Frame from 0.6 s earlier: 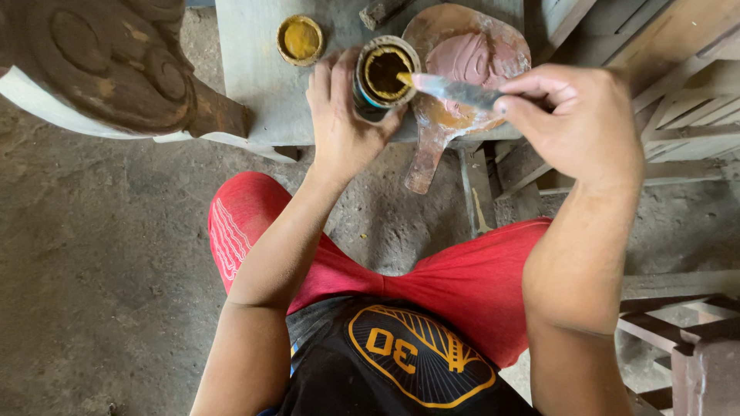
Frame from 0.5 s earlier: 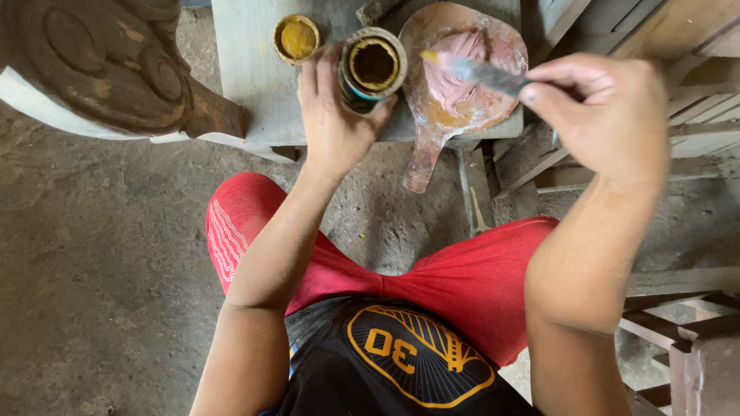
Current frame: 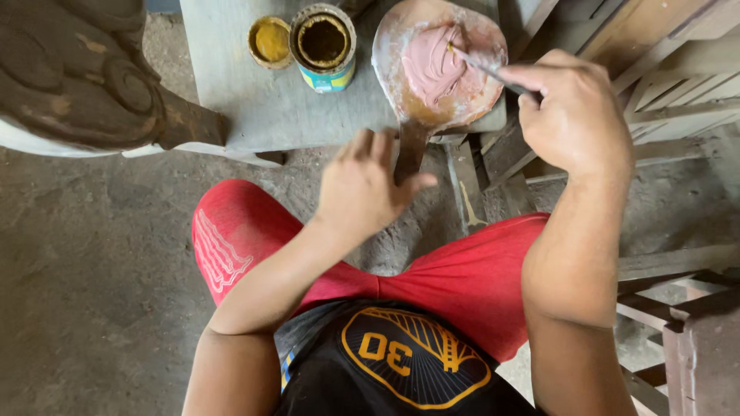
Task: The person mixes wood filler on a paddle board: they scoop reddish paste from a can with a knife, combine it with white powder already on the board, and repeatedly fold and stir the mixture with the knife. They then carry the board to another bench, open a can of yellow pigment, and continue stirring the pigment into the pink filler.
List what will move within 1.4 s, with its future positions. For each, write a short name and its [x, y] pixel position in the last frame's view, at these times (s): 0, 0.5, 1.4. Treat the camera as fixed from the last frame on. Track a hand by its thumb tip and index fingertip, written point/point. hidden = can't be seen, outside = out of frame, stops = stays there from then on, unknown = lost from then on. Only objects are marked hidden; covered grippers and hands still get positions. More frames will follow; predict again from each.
metal mixing knife: [495, 75] [479, 89] [455, 99]
left hand: [423, 173]/[383, 132] [381, 140]/[365, 107] [382, 140]/[366, 104]
right hand: [531, 99]/[510, 76] [496, 113]/[489, 92] [479, 117]/[467, 99]

